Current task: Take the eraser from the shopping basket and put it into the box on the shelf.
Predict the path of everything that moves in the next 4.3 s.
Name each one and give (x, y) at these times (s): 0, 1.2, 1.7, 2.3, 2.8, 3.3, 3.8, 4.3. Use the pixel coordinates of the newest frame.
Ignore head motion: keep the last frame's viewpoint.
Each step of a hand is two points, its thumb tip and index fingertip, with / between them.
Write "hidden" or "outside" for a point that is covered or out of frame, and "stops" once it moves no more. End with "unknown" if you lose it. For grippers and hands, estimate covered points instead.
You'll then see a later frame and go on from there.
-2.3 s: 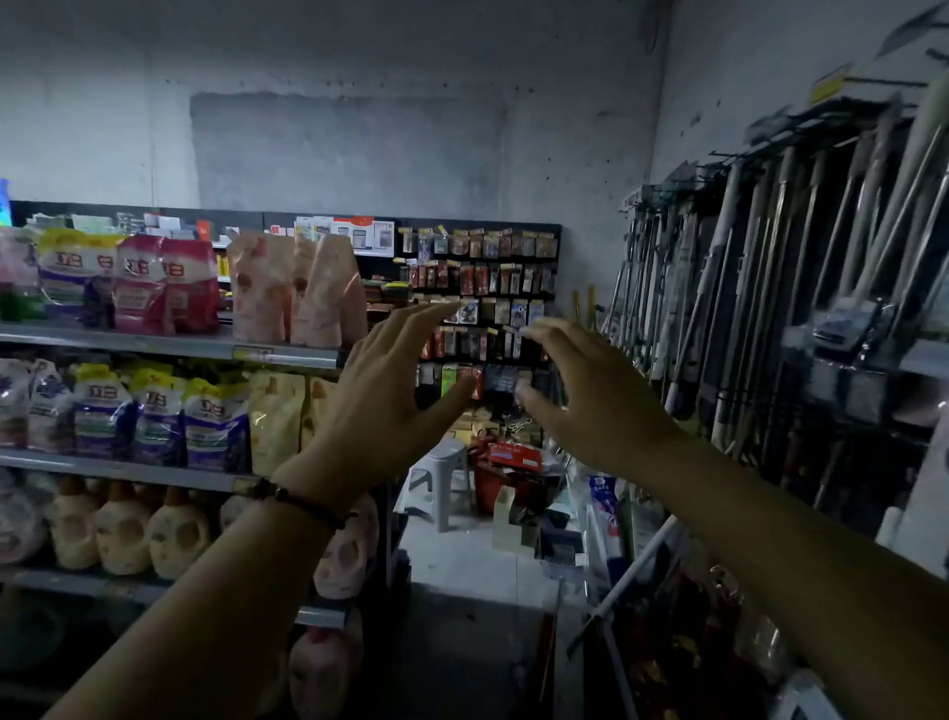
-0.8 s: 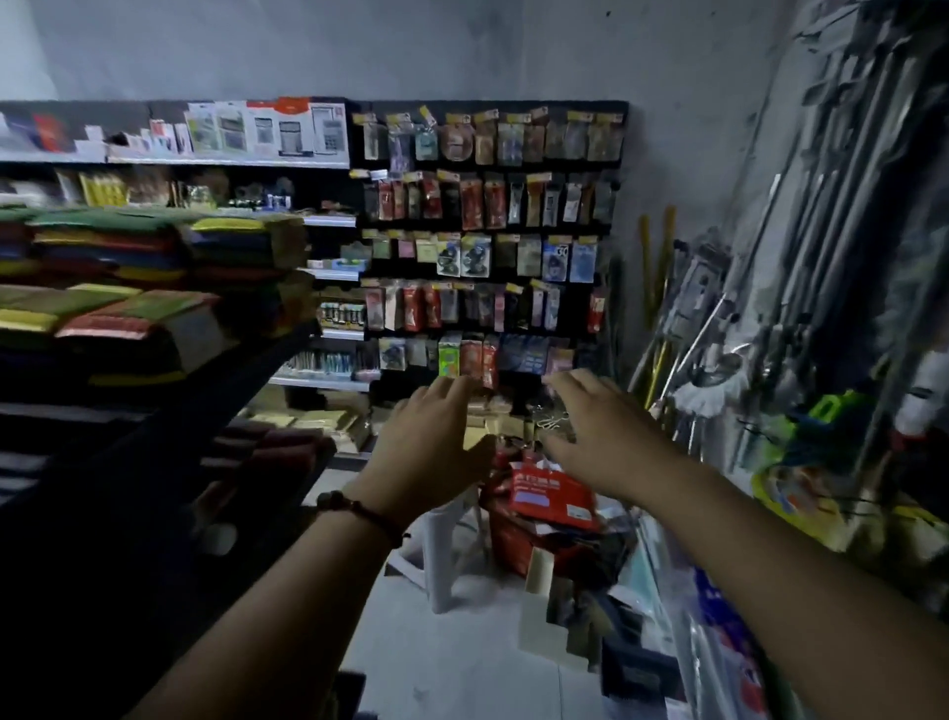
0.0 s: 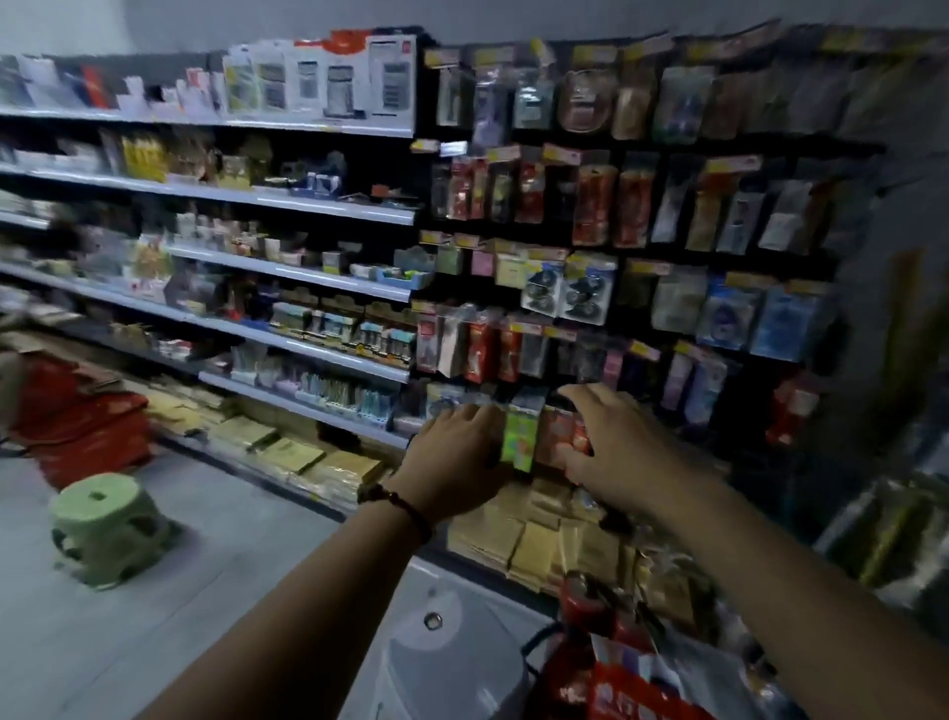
left hand: (515, 468)/(506, 416) (142, 303)/(131, 291) (59, 312)/(45, 310) (16, 332)/(8, 332) (54, 372)/(44, 375) (76, 440)/(67, 442) (42, 449)/(34, 451) (42, 472)/(38, 468)
right hand: (552, 440)/(560, 386) (169, 297)/(172, 283) (83, 300)/(83, 294) (43, 325)/(50, 322) (70, 365)/(71, 363) (79, 432)/(84, 428) (69, 439)/(75, 436) (72, 458)/(73, 453)

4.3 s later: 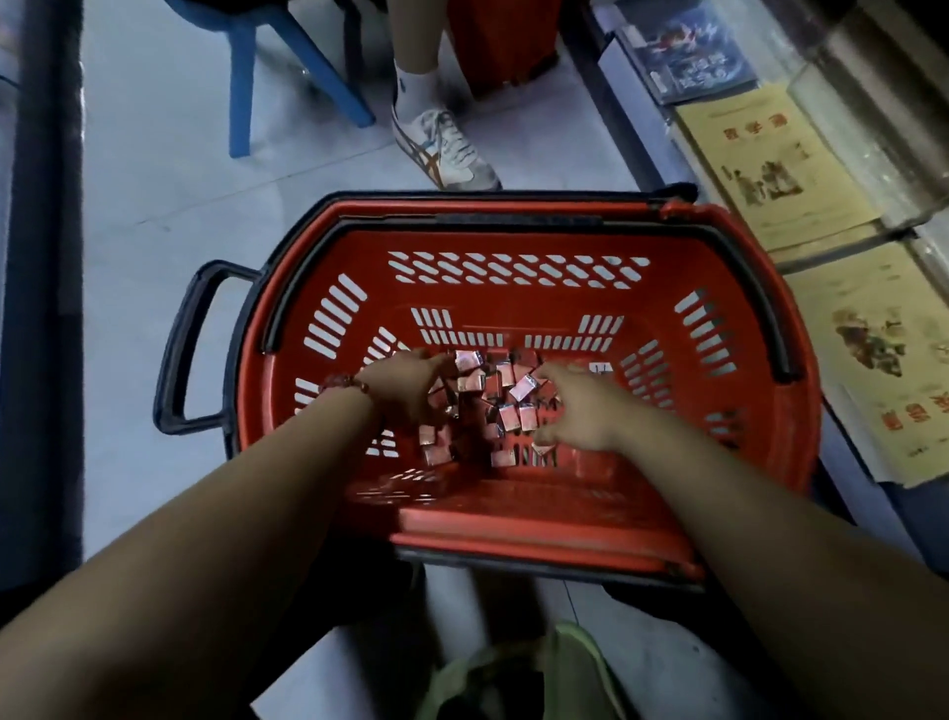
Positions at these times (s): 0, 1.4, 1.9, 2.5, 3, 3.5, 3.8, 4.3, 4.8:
handful of red-sleeved erasers: hidden hidden hidden (523, 423) (515, 397) (522, 412) (531, 397) (526, 397) (520, 398)
left hand: (448, 421)/(447, 358) (445, 466)/(454, 399) (436, 482)/(451, 436) (461, 457)/(467, 447) (456, 431)/(463, 423) (436, 432)/(462, 425) (459, 405)/(454, 415) (449, 384)/(435, 356) (456, 411)/(443, 362)
right hand: (529, 441)/(536, 367) (494, 464)/(470, 387) (540, 451)/(494, 408) (527, 434)/(498, 410) (527, 406)/(495, 389) (502, 381)/(502, 402) (524, 395)/(515, 390) (485, 424)/(474, 350) (495, 417)/(479, 362)

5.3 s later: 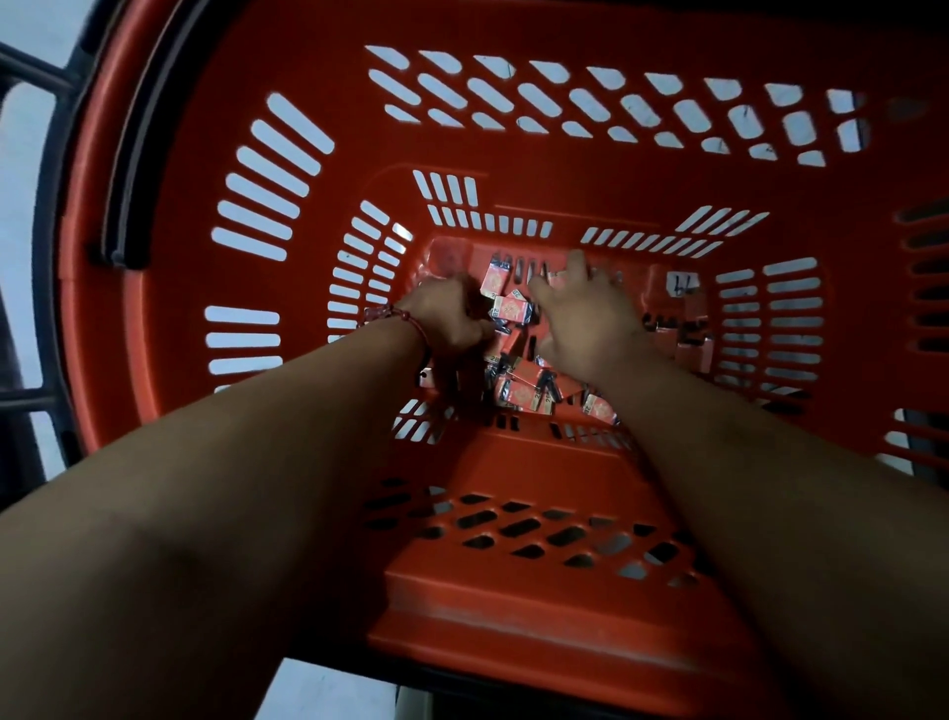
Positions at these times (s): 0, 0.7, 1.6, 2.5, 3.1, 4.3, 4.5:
handful of red-sleeved erasers: (571, 309) (569, 311) (539, 378) (530, 385) (555, 352) hidden hidden
left hand: (494, 325)/(481, 299) (495, 326)/(483, 312) (500, 330)/(490, 328) (503, 330)/(488, 326) (499, 335)/(488, 336) unknown
right hand: (553, 346)/(539, 277) (558, 329)/(562, 326) (532, 407)/(533, 372) (533, 413)/(514, 369) (540, 377)/(557, 367) unknown

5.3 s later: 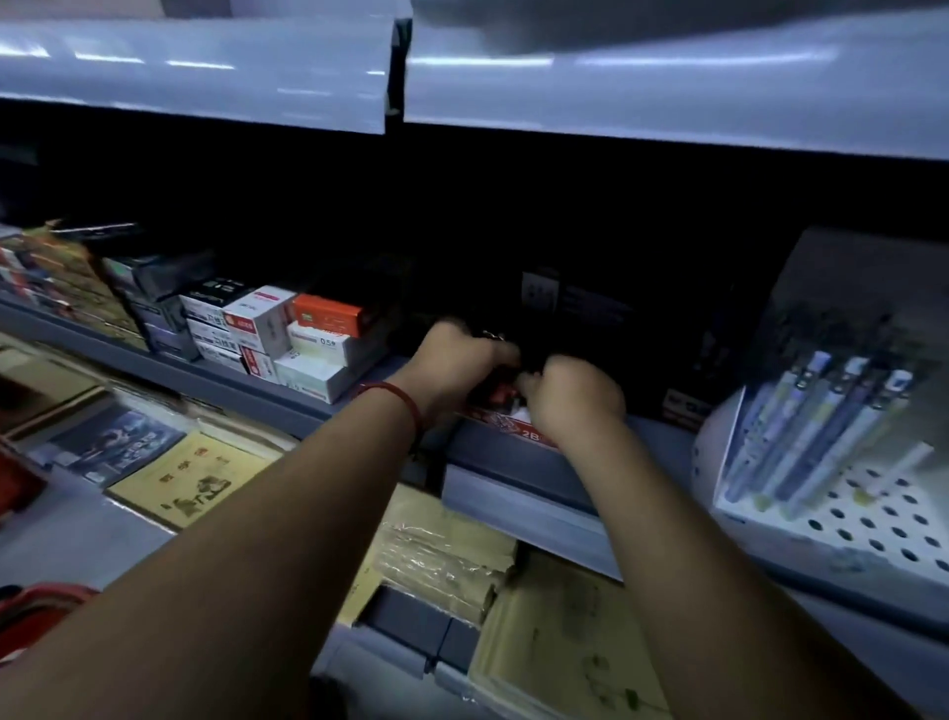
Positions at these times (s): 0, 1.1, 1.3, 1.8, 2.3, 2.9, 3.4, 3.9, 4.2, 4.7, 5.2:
handful of red-sleeved erasers: (486, 350) (477, 418) (477, 418) (477, 418) hidden hidden hidden hidden hidden hidden hidden
handful of red-sleeved erasers: (528, 392) (520, 428) (520, 428) (520, 428) hidden hidden hidden hidden hidden hidden hidden
left hand: (511, 370)/(509, 369) (463, 384)/(479, 350) (417, 407)/(421, 357) outside outside outside outside outside outside outside outside
right hand: (522, 366)/(538, 375) (535, 402)/(532, 370) (501, 402)/(508, 348) outside outside outside outside outside outside outside outside

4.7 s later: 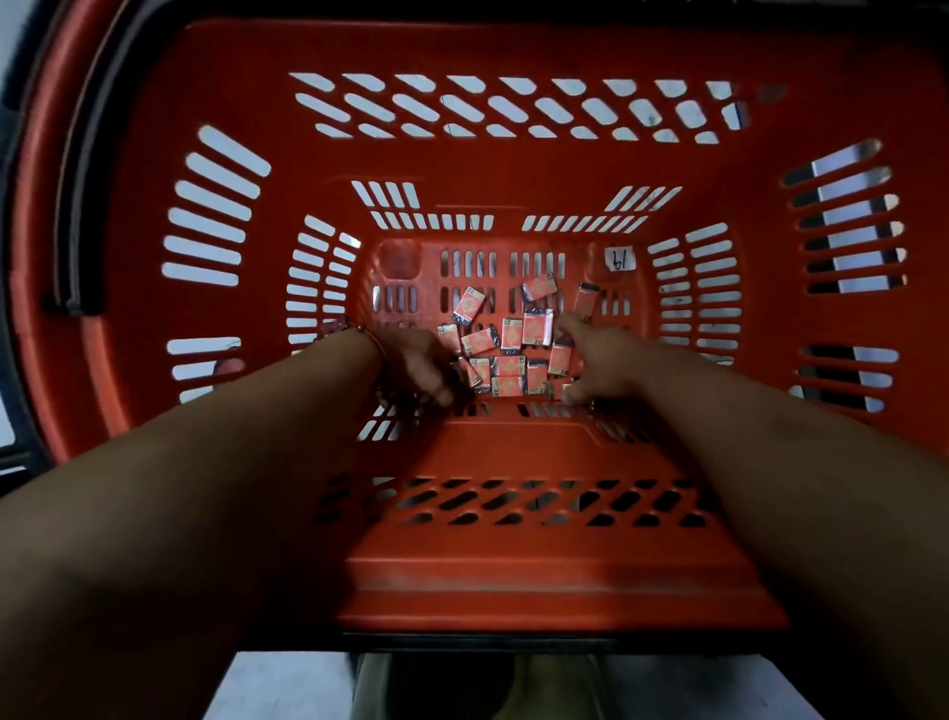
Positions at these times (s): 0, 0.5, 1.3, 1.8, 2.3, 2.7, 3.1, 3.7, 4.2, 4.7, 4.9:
handful of red-sleeved erasers: (433, 374) (428, 371) (425, 376) (419, 358) (399, 292) (404, 328) (433, 367) (428, 343) (428, 354) (448, 350) (443, 351)
handful of red-sleeved erasers: (572, 362) (558, 368) (572, 376) (581, 391) (587, 378) (576, 357) (554, 359) (544, 359) (546, 359) (531, 368) (527, 368)
left hand: (448, 403)/(449, 385) (456, 397)/(456, 385) (457, 399)/(457, 387) (432, 372)/(440, 373) (418, 302)/(416, 290) (426, 363)/(432, 346) (470, 411)/(461, 379) (433, 367)/(436, 357) (455, 387)/(439, 367) (466, 378)/(449, 351) (459, 391)/(441, 359)
right hand: (565, 403)/(558, 325) (555, 403)/(554, 371) (560, 406)/(573, 397) (558, 411)/(566, 400) (569, 369)/(578, 376) (545, 378)/(573, 373) (505, 368)/(545, 366) (533, 388)/(554, 377) (529, 363)/(527, 335) (518, 380)/(524, 348) (513, 384)/(519, 348)

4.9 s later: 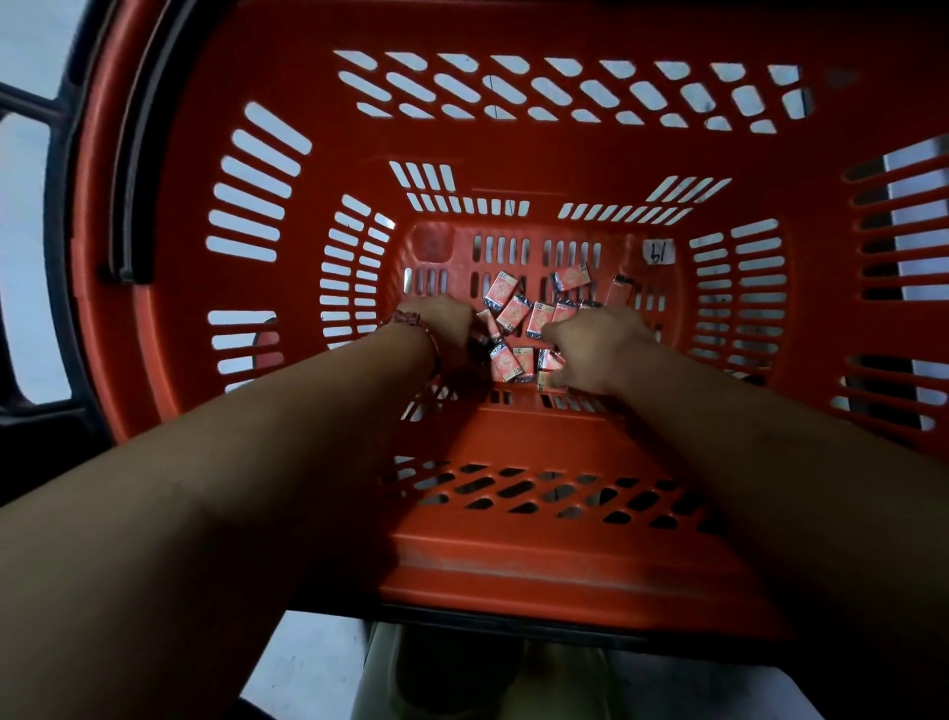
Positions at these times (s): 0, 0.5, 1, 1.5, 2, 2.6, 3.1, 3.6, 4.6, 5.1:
handful of red-sleeved erasers: (474, 336) (474, 348) (459, 281) (791, 78) hidden hidden hidden hidden hidden hidden
handful of red-sleeved erasers: (558, 358) (555, 373) (591, 319) outside hidden hidden hidden hidden hidden hidden
left hand: (488, 376)/(472, 344) (478, 383)/(478, 357) (459, 320)/(445, 314) (784, 141)/(742, 91) unknown
right hand: (542, 373)/(551, 337) (545, 394)/(544, 365) (577, 347)/(576, 340) outside/(945, 226) unknown

